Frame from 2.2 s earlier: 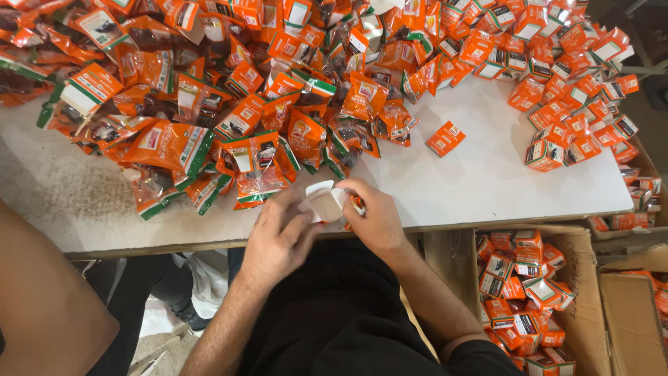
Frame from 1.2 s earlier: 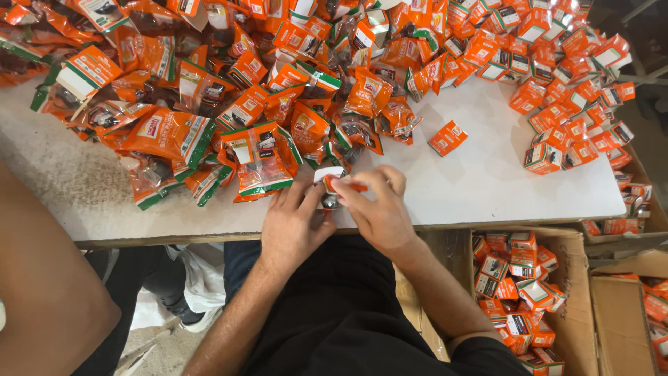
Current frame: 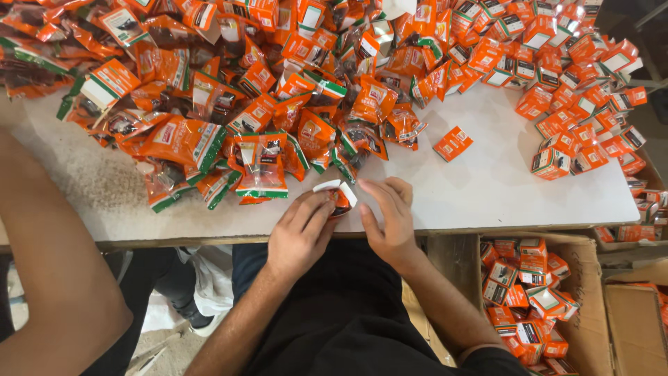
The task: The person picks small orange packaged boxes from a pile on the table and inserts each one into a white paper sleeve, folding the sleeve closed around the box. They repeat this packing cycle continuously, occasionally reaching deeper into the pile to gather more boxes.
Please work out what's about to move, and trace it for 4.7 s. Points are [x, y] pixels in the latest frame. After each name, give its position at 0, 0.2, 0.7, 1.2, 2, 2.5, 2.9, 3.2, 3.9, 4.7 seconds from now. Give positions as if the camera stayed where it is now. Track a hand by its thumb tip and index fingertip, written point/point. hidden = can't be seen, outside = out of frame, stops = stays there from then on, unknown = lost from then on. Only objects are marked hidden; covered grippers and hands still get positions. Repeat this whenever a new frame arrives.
small orange carton: [335, 198] [331, 198] [336, 211] [339, 206] [444, 159] stops
small orange carton: hidden hidden hidden hidden [291, 151] [309, 206] [308, 207] [307, 210] [333, 205] [339, 198]
orange plastic packet: hidden hidden hidden hidden hidden hidden [359, 184] [363, 205] [378, 214] [367, 200]
left hand: [336, 218]/[333, 199] [333, 222]/[330, 204] [329, 227]/[321, 206] [333, 233]/[331, 228] [282, 168]/[265, 115] [316, 226]/[308, 201] [316, 225]/[307, 200] [315, 225]/[304, 204] [328, 227]/[323, 206] [338, 221]/[326, 197]
right hand: [362, 203]/[362, 180] [344, 222]/[338, 202] [340, 228]/[337, 204] [342, 235]/[335, 211] [367, 204]/[375, 172] [324, 145]/[334, 118] [366, 193]/[359, 172] [347, 207]/[359, 193] [358, 201]/[368, 204] [351, 204]/[358, 181]

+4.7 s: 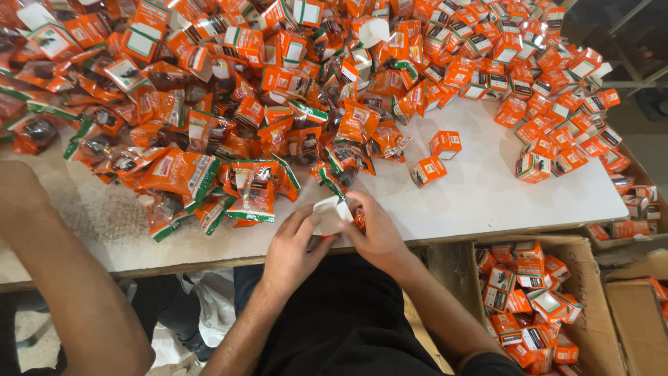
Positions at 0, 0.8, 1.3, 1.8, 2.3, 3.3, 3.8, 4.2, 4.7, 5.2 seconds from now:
small orange carton: [331, 216] [329, 217] [331, 214] [333, 215] [334, 222] [335, 220] [413, 166] [413, 166] hidden hidden
small orange carton: [248, 113] [248, 113] [248, 113] [248, 113] [248, 113] [248, 113] [250, 109] [363, 206] [442, 135] [442, 135]
small orange carton: hidden hidden hidden hidden hidden hidden hidden hidden [259, 96] [324, 224]
orange plastic packet: [358, 216] [329, 224] [329, 221] [334, 221] hidden hidden hidden hidden hidden hidden
orange plastic packet: hidden [326, 176] [326, 176] [326, 176] [326, 176] [326, 176] hidden hidden hidden [359, 226]
left hand: [333, 238]/[319, 215] [335, 238]/[326, 209] [329, 242]/[318, 217] [328, 239]/[327, 221] [335, 238]/[319, 226] [327, 242]/[326, 233] [246, 120]/[250, 101] [311, 185]/[335, 152] [267, 106]/[261, 83] [330, 236]/[323, 210]
right hand: [343, 221]/[348, 198] [335, 223]/[333, 210] [329, 248]/[334, 215] [344, 244]/[344, 212] [341, 232]/[333, 210] [350, 241]/[337, 225] [346, 198]/[344, 185] [353, 214]/[354, 185] [351, 188]/[349, 157] [351, 243]/[353, 220]

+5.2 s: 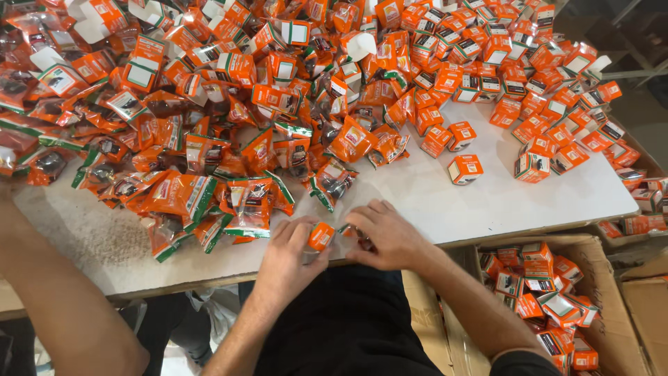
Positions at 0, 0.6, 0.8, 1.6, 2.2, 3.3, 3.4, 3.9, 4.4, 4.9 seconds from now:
small orange carton: [320, 236] [319, 234] [321, 234] [331, 239] [321, 227] [325, 223] stops
orange plastic packet: [357, 236] [364, 250] [351, 240] [352, 234] [353, 229] [327, 227] [323, 229] [324, 233] [325, 230] hidden
left hand: [327, 247]/[318, 222] [335, 245]/[315, 225] [338, 258]/[314, 226] [304, 255]/[313, 238] [322, 246]/[307, 217] [325, 247]/[316, 215] [325, 247]/[316, 217] [324, 249]/[312, 226] [323, 249]/[318, 228] [327, 247]/[318, 236]
right hand: [351, 254]/[351, 230] [361, 229]/[355, 206] [330, 237]/[343, 208] [341, 224]/[340, 210] [353, 246]/[358, 209] [327, 228]/[325, 218] [327, 228]/[325, 219] [334, 231]/[326, 220] [331, 242]/[329, 216] [328, 236]/[330, 209]

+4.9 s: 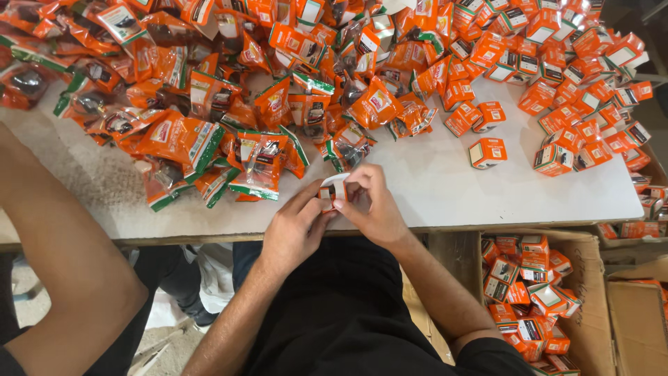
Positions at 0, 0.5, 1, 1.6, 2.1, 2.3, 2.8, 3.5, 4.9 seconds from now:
small orange carton: [334, 192] [332, 202] [336, 201] [460, 135] stops
small orange carton: hidden hidden hidden hidden [324, 200] [329, 227] [333, 207] [331, 192] [330, 186]
orange plastic packet: [348, 147] [348, 147] [348, 147] [337, 155] [379, 185] [379, 188] [377, 197] [374, 209] [327, 194]
orange plastic packet: hidden hidden hidden hidden [360, 173] [366, 175] [366, 161] stops
orange plastic packet: [308, 112] [308, 112] [308, 112] [314, 122] [333, 158] stops
left hand: [334, 215]/[327, 203] [332, 221]/[319, 191] [323, 226]/[328, 211] [218, 20]/outside [296, 205]/[300, 190] [317, 219]/[315, 209] [321, 204]/[310, 192] [327, 214]/[323, 182] [329, 221]/[320, 187]
right hand: [336, 204]/[341, 177] [337, 211]/[328, 190] [351, 217]/[338, 198] [332, 170]/[340, 146] [371, 202]/[369, 193] [378, 209]/[373, 197] [346, 198]/[354, 181] [381, 227]/[385, 194] [330, 217]/[337, 194]

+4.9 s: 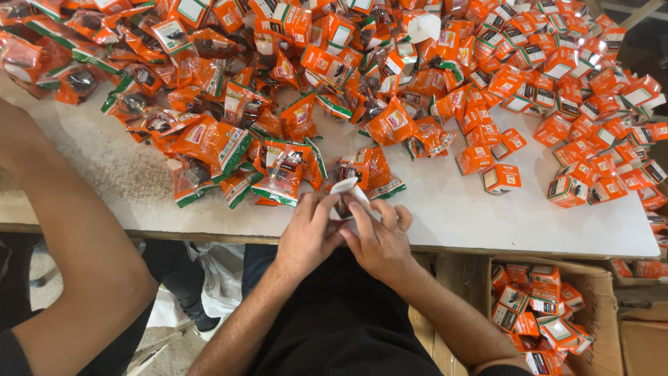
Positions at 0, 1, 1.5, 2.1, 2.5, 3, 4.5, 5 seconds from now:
small orange carton: [348, 198] [344, 207] [346, 219] [347, 211] [437, 195] [498, 141] stops
orange plastic packet: [380, 174] [380, 174] [380, 174] [380, 174] [380, 174] [386, 173] [380, 219] [373, 216]
orange plastic packet: [353, 170] [353, 170] [353, 170] [353, 170] [353, 170] [350, 161] [355, 146] [355, 146]
left hand: [342, 233]/[337, 199] [336, 233]/[341, 218] [334, 234]/[328, 202] [334, 238]/[337, 229] [344, 242]/[347, 222] [366, 198]/[371, 185] [333, 231]/[338, 217] [351, 221]/[338, 197]
right hand: [344, 229]/[353, 206] [355, 208]/[358, 196] [345, 238]/[344, 210] [351, 234]/[339, 212] [426, 209]/[430, 194] [414, 180]/[423, 153] [363, 201]/[364, 191] [357, 205]/[367, 195]

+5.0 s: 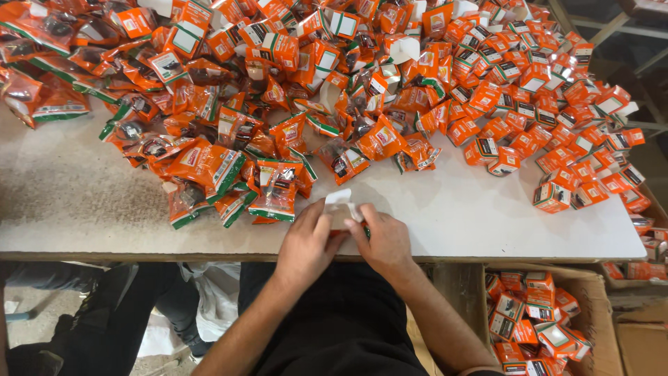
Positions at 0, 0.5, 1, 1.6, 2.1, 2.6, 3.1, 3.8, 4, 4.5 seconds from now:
small orange carton: [340, 211] [343, 221] [350, 225] [351, 227] [345, 223] [345, 230] [345, 231] [455, 189] [491, 176] [491, 176]
orange plastic packet: [365, 230] [365, 222] [350, 233] [348, 230] hidden hidden hidden hidden hidden hidden
orange plastic packet: [345, 161] [345, 161] [345, 161] [345, 161] [345, 161] [345, 161] [345, 161] [345, 161] [335, 160] [365, 210]
left hand: [345, 235]/[331, 212] [345, 243]/[342, 205] [346, 250]/[342, 212] [344, 252]/[342, 223] [340, 245]/[340, 228] [345, 246]/[328, 212] [345, 245]/[330, 214] [322, 225]/[325, 206] [310, 104]/[315, 90] [358, 79]/[360, 74]
right hand: [349, 220]/[359, 209] [356, 241]/[373, 220] [361, 244]/[349, 222] [355, 242]/[354, 227] [347, 248]/[349, 226] [352, 236]/[347, 221] [351, 242]/[345, 226] [405, 185]/[407, 168] [335, 186]/[331, 157] [367, 231]/[354, 215]

